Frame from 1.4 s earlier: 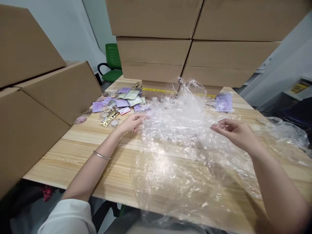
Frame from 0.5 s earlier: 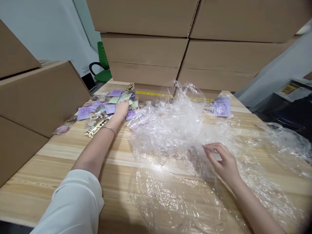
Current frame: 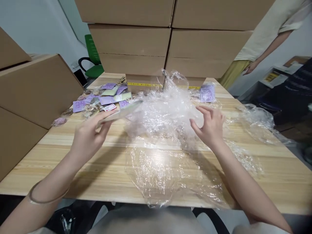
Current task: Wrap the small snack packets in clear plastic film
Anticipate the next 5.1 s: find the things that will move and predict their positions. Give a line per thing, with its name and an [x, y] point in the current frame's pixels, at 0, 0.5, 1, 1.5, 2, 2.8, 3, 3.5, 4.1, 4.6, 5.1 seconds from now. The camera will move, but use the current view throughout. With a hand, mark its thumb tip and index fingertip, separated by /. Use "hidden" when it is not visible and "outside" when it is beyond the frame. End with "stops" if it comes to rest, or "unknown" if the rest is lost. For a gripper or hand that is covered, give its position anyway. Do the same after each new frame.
clear plastic film sheet: [166, 166] [166, 166] [166, 166] [166, 170] [164, 163] [166, 154] [166, 155] [162, 168] [159, 175] [159, 172] [159, 155]
green and silver snack packet: [122, 112] [176, 155] [170, 158] [171, 159] [171, 159] [171, 157] [170, 158] [170, 181] [166, 184] [167, 181] [163, 158]
left hand: [111, 122]/[118, 113] [168, 151]/[163, 139] [154, 155]/[160, 142] [146, 190]/[159, 186] [152, 185]/[155, 178] [160, 169]/[169, 154] [157, 164]/[168, 151] [158, 187]/[163, 180] [151, 174]/[152, 163] [141, 196]/[159, 177] [142, 153]/[137, 155]
right hand: [191, 120]/[195, 111] [183, 157]/[181, 142] [178, 159]/[182, 143] [200, 198]/[185, 175] [192, 162]/[190, 168] [183, 157]/[176, 150] [180, 170]/[170, 153] [183, 189]/[174, 177] [187, 171]/[188, 162] [189, 183]/[174, 172] [181, 156]/[189, 162]

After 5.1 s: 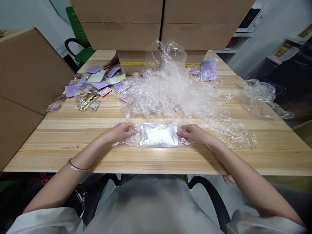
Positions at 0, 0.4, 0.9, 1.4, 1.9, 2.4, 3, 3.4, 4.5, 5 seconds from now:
clear plastic film sheet: [157, 135] [156, 134] [155, 133] [166, 131] [168, 131] [159, 130] [157, 126] [159, 133] [210, 64] [210, 65]
green and silver snack packet: [159, 135] [157, 135] [156, 133] [159, 130] [161, 131] [158, 130] [157, 126] [158, 133] [210, 64] [210, 65]
left hand: [138, 131]/[134, 134] [141, 146]/[146, 132] [118, 135]/[128, 124] [160, 130]/[160, 122] [165, 140]/[165, 129] [166, 140]/[164, 125] [164, 150]/[167, 125] [156, 142]/[163, 131] [150, 121]/[152, 116] [156, 125]/[160, 122]
right hand: [176, 132]/[184, 138] [168, 150]/[165, 131] [157, 151]/[151, 136] [158, 148]/[155, 141] [174, 156]/[180, 141] [164, 146]/[171, 124] [156, 142]/[152, 121] [170, 146]/[165, 123] [210, 69]/[214, 69] [183, 79]/[187, 80]

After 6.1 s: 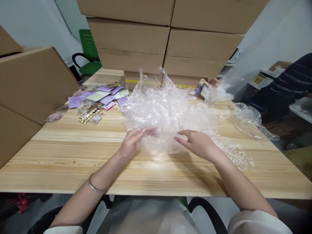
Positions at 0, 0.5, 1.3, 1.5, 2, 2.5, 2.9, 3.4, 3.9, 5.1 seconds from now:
clear plastic film sheet: [161, 130] [159, 168] [153, 167] [165, 167] [160, 175] [160, 175] [160, 175] [160, 175] [160, 175] [166, 175]
green and silver snack packet: [97, 96] [97, 96] [97, 96] [97, 96] [101, 98] [106, 100] [172, 131] [192, 144] [161, 150] [171, 154]
purple snack packet: [107, 99] [107, 99] [107, 99] [107, 99] [106, 96] [105, 90] [155, 142] [164, 153] [159, 160] [173, 169]
left hand: [146, 129]/[154, 130] [144, 138]/[148, 136] [141, 134]/[142, 135] [138, 138]/[134, 142] [111, 105]/[99, 95] [107, 96]/[106, 96] [151, 142]/[151, 146] [164, 148]/[165, 146] [162, 159]/[166, 160] [129, 159]/[130, 161]
right hand: [176, 135]/[176, 131] [176, 135]/[167, 127] [178, 118]/[168, 106] [169, 117]/[169, 98] [153, 158]/[152, 138] [153, 157]/[152, 138] [171, 139]/[162, 133] [191, 125]/[189, 129] [158, 135]/[155, 133] [211, 161]/[212, 169]

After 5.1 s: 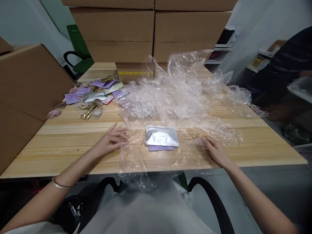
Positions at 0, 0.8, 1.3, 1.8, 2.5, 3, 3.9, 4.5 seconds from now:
clear plastic film sheet: [161, 155] [166, 146] [160, 135] [161, 136] [158, 134] [157, 135] [154, 137] [163, 139]
green and silver snack packet: [162, 136] [162, 136] [162, 136] [162, 133] [159, 132] [159, 140] [153, 142] [162, 141]
purple snack packet: [161, 147] [161, 147] [161, 147] [162, 142] [159, 133] [159, 134] [156, 134] [158, 134]
left hand: [126, 143]/[127, 145] [129, 138]/[132, 140] [117, 130]/[113, 127] [134, 142]/[146, 132] [114, 131]/[114, 134] [119, 127]/[116, 132] [125, 132]/[130, 122] [164, 139]/[172, 131]
right hand: [201, 139]/[202, 146] [200, 143]/[196, 145] [200, 128]/[203, 126] [184, 140]/[173, 130] [194, 131]/[188, 129] [183, 123]/[183, 127] [159, 150]/[154, 135] [177, 151]/[166, 142]

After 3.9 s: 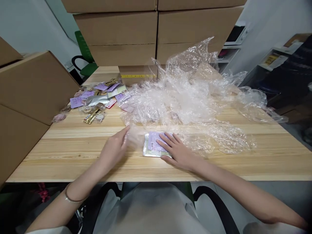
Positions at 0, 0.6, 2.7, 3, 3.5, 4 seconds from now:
clear plastic film sheet: [157, 143] [167, 145] hidden hidden hidden hidden
green and silver snack packet: [155, 150] [165, 149] hidden hidden hidden hidden
clear plastic film sheet: hidden hidden [178, 61] [183, 62] [175, 103] [162, 166]
left hand: [127, 138]/[132, 127] [167, 146]/[176, 137] [142, 134]/[138, 128] [149, 138]/[148, 131] [126, 130]/[140, 132] [157, 130]/[158, 133]
right hand: [162, 158]/[156, 141] [182, 159]/[169, 149] [210, 69]/[209, 69] [206, 71]/[201, 67] unknown

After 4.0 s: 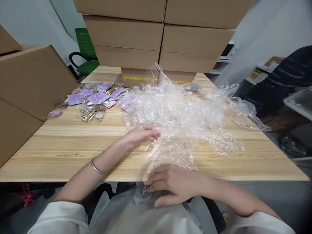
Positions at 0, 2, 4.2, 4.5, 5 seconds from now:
clear plastic film sheet: [163, 166] [150, 161] [157, 157] [157, 157] [157, 163]
pair of purple snack packets: [99, 98] [99, 98] hidden [162, 144] [157, 144]
left hand: [160, 130]/[160, 134] [133, 117]/[136, 112] unknown

